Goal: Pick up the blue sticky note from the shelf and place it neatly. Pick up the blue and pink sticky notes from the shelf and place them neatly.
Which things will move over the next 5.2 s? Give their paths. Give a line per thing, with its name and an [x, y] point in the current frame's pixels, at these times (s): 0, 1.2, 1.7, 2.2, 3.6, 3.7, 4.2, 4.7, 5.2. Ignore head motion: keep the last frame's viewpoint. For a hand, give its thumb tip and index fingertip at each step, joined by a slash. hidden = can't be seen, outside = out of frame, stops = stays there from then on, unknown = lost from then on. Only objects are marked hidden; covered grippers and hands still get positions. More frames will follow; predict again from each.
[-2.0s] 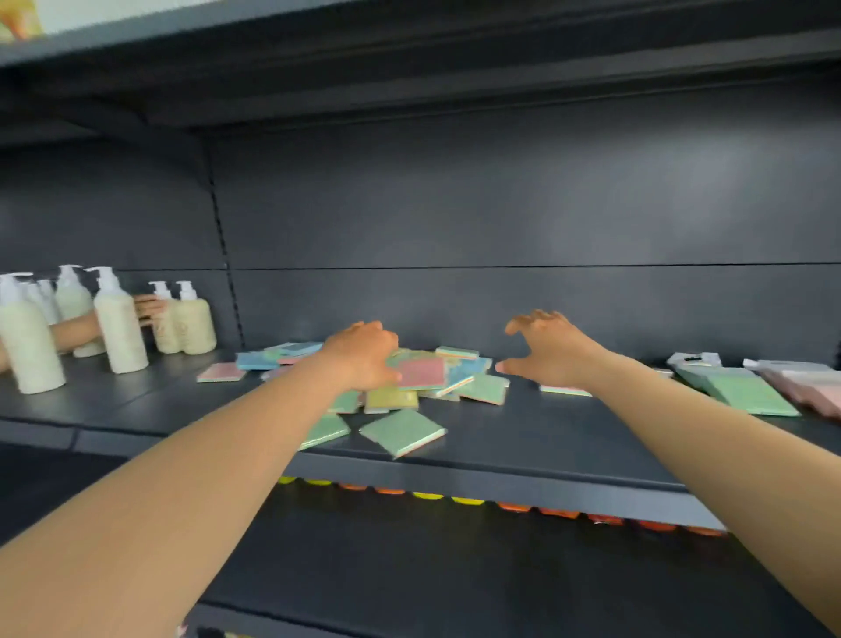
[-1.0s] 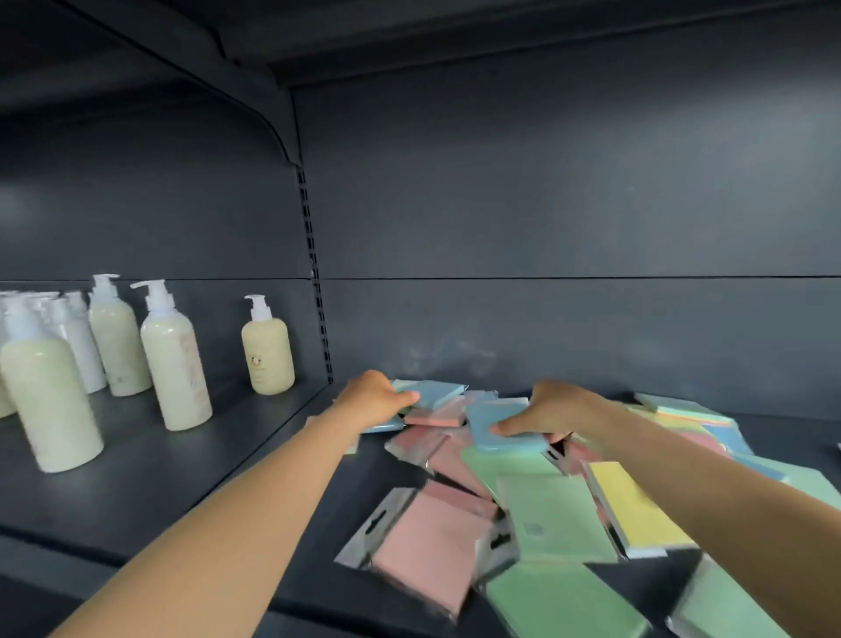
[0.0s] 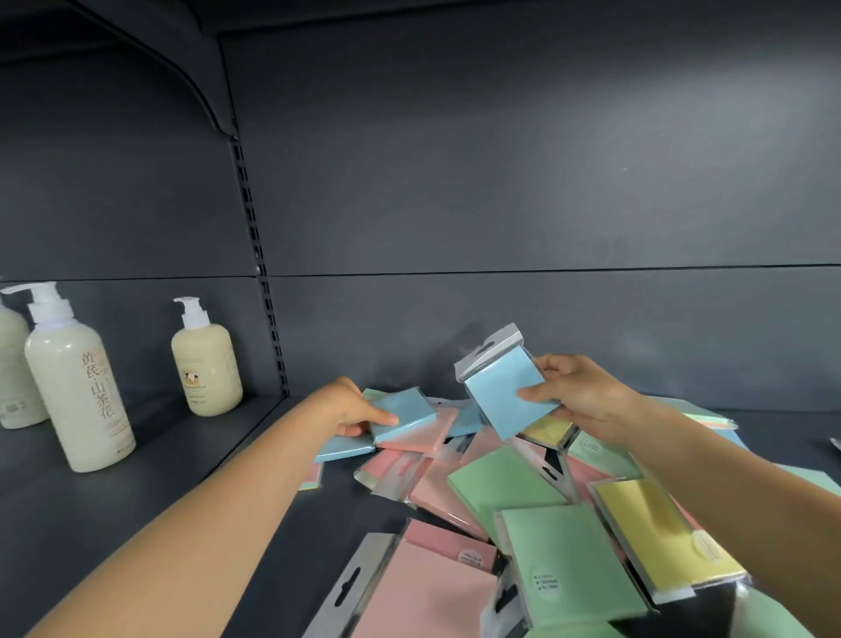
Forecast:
blue sticky note pack: [403, 413] outside outside outside outside outside outside stops
blue sticky note pack: [509, 389] outside outside outside hidden hidden hidden hidden hidden
left hand: [395, 419]/[372, 405] outside outside outside outside outside outside [481, 505]/[437, 466] [275, 453]/[251, 438]
right hand: [518, 397]/[515, 380] outside outside outside outside outside outside [728, 575]/[698, 483] [415, 449]/[433, 418]

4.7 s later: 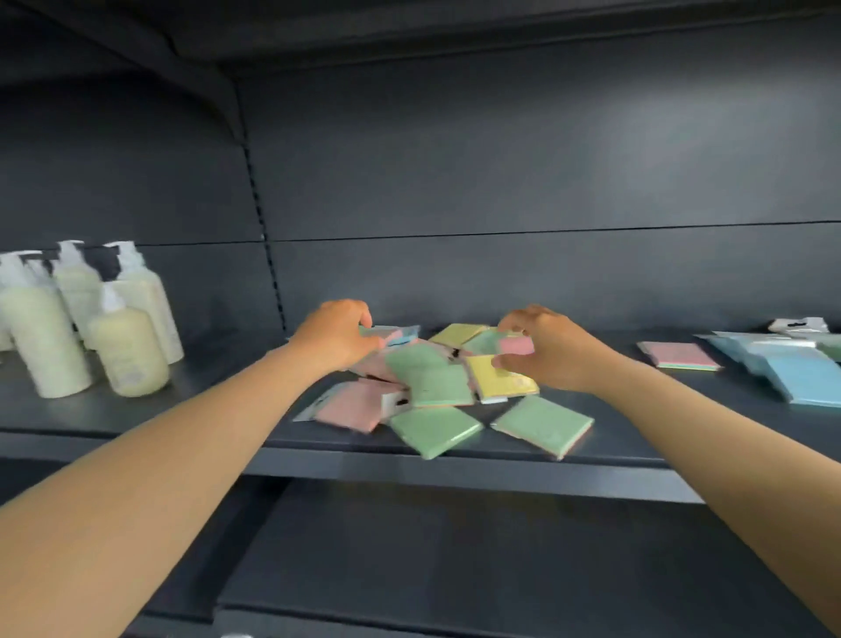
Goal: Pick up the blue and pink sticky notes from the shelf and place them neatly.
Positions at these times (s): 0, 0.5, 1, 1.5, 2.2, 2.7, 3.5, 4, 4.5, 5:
blue sticky note pack: [323, 346] [323, 346] [324, 347] [310, 338] [314, 319] [476, 322] [818, 345] [838, 366] outside outside
pink sticky note pack: [378, 338] [378, 338] [374, 338] [373, 335] [413, 327] [613, 339] outside outside outside outside
left hand: [385, 337]/[369, 327] [285, 340]/[270, 331] [320, 339]/[307, 337] [296, 335]/[287, 319] [298, 322]/[303, 305] [454, 325]/[456, 303] [793, 347]/[768, 322] [813, 365]/[794, 350] [821, 373]/[829, 372] outside
right hand: [491, 359]/[495, 329] [366, 334]/[380, 321] [363, 333]/[383, 331] [374, 338]/[383, 330] [424, 335]/[429, 334] [629, 345]/[635, 332] outside outside outside outside

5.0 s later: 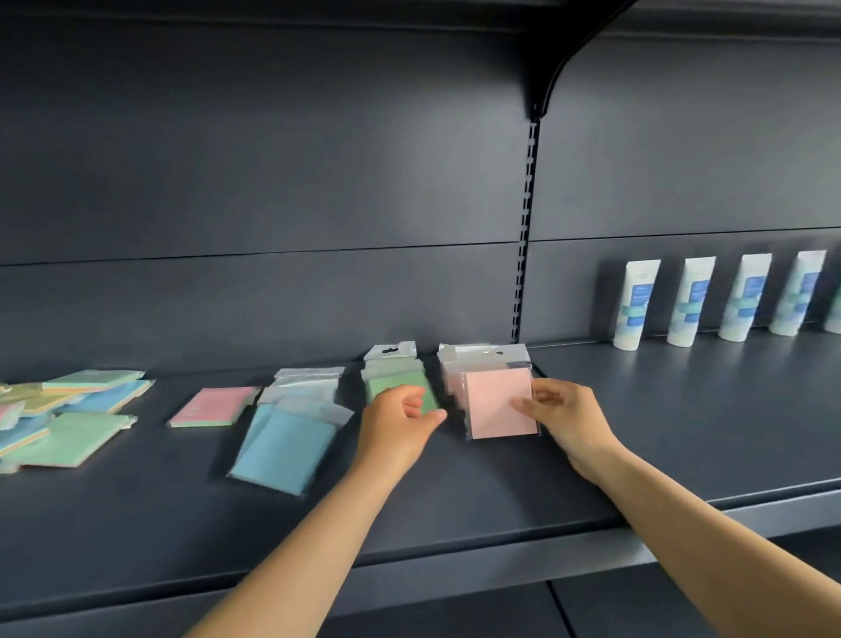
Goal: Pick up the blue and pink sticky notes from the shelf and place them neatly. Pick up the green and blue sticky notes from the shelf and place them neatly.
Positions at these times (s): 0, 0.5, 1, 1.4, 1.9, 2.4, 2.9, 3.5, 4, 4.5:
left hand: [440, 407]/[423, 385] [484, 418]/[467, 401] [458, 406]/[442, 390] [172, 411]/[176, 379] outside outside outside outside outside outside
right hand: [512, 401]/[509, 393] [516, 397]/[509, 397] [486, 390]/[493, 361] [235, 405]/[262, 349] outside outside outside outside outside outside

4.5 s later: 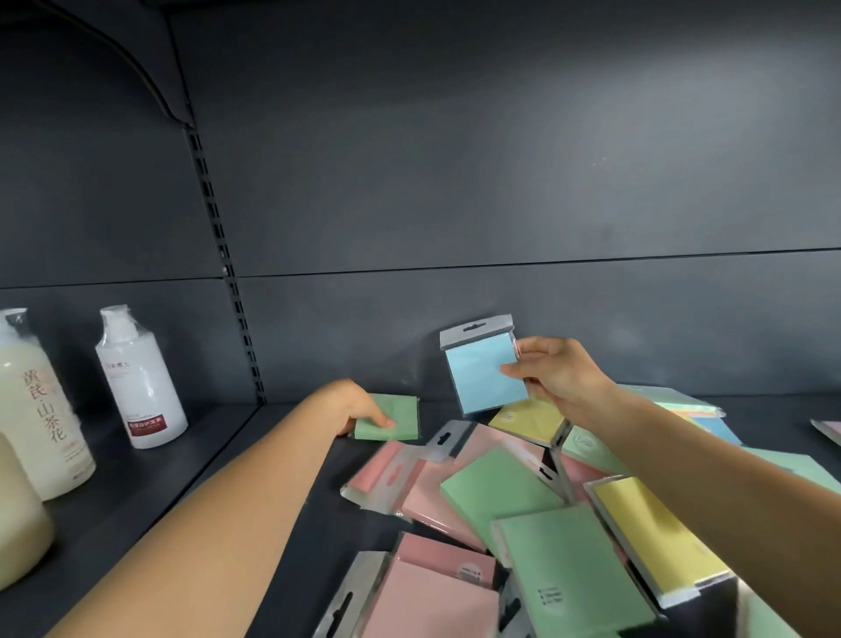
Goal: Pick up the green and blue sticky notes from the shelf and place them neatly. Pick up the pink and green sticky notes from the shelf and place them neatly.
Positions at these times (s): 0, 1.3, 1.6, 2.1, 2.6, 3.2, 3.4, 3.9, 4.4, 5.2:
green sticky note pack: [389, 417] outside outside outside outside outside outside outside outside outside
blue sticky note pack: [485, 371] hidden outside outside outside stops
left hand: [393, 434]/[378, 419] outside outside outside outside outside outside outside outside outside/[335, 624]

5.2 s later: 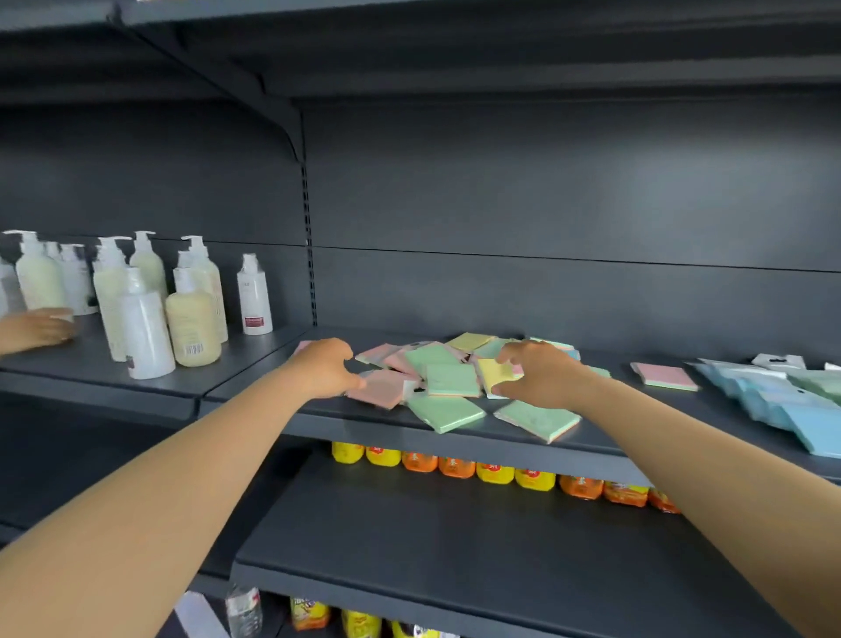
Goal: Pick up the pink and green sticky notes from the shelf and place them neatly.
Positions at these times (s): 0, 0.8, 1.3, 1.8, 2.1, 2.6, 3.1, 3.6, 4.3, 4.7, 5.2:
pink sticky note pack: [378, 388] [365, 376] [365, 380] [353, 364] [379, 313] [462, 332] [606, 386] [823, 376] outside outside outside
green sticky note pack: [432, 358] [430, 360] [426, 358] [433, 328] [471, 304] [591, 337] outside outside outside outside outside
left hand: [365, 381]/[350, 353] [360, 369]/[361, 354] [365, 379]/[377, 358] [363, 364]/[369, 358] [381, 311]/[383, 300] [449, 323]/[444, 319] [591, 394]/[599, 364] [802, 389]/[794, 384] outside/[822, 365] outside outside
right hand: [490, 387]/[495, 358] [418, 354]/[427, 343] [411, 352]/[422, 346] [429, 328]/[432, 322] [470, 297]/[458, 285] [617, 326]/[613, 327] outside outside outside outside outside

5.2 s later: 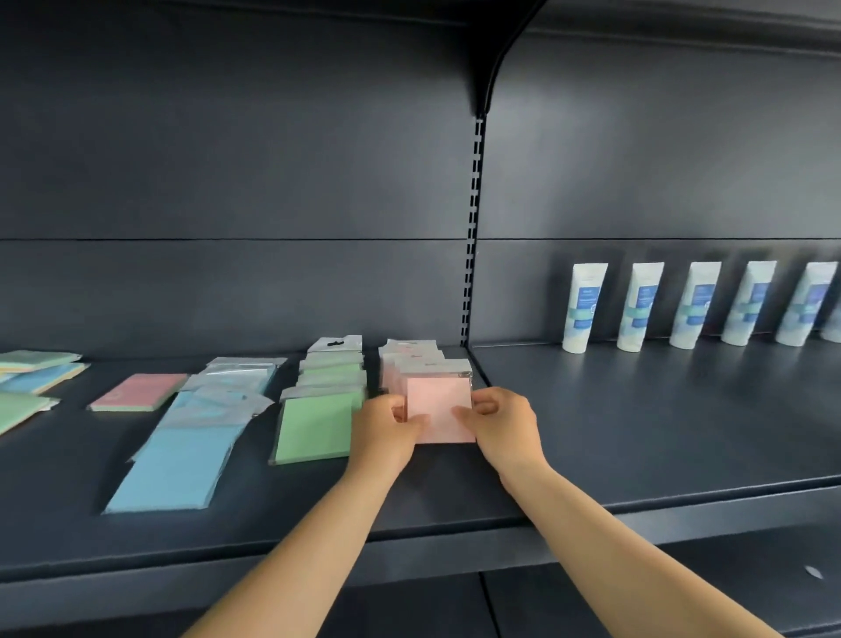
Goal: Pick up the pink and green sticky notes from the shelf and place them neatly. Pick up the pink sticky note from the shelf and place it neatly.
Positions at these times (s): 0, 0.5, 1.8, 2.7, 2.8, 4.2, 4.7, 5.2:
pink sticky note pack: [439, 408] [426, 441] hidden hidden hidden outside hidden hidden
pink sticky note pack: outside outside outside outside outside outside [103, 417] [358, 393]
pink sticky note pack: outside outside outside outside outside outside [264, 453] [443, 420]
left hand: [423, 415]/[418, 421] [407, 390]/[384, 389] outside outside outside outside [33, 423]/[65, 381] [319, 395]/[329, 370]
right hand: [460, 406]/[463, 403] [444, 383]/[464, 372] outside outside outside outside [279, 467]/[290, 447] [461, 425]/[458, 421]

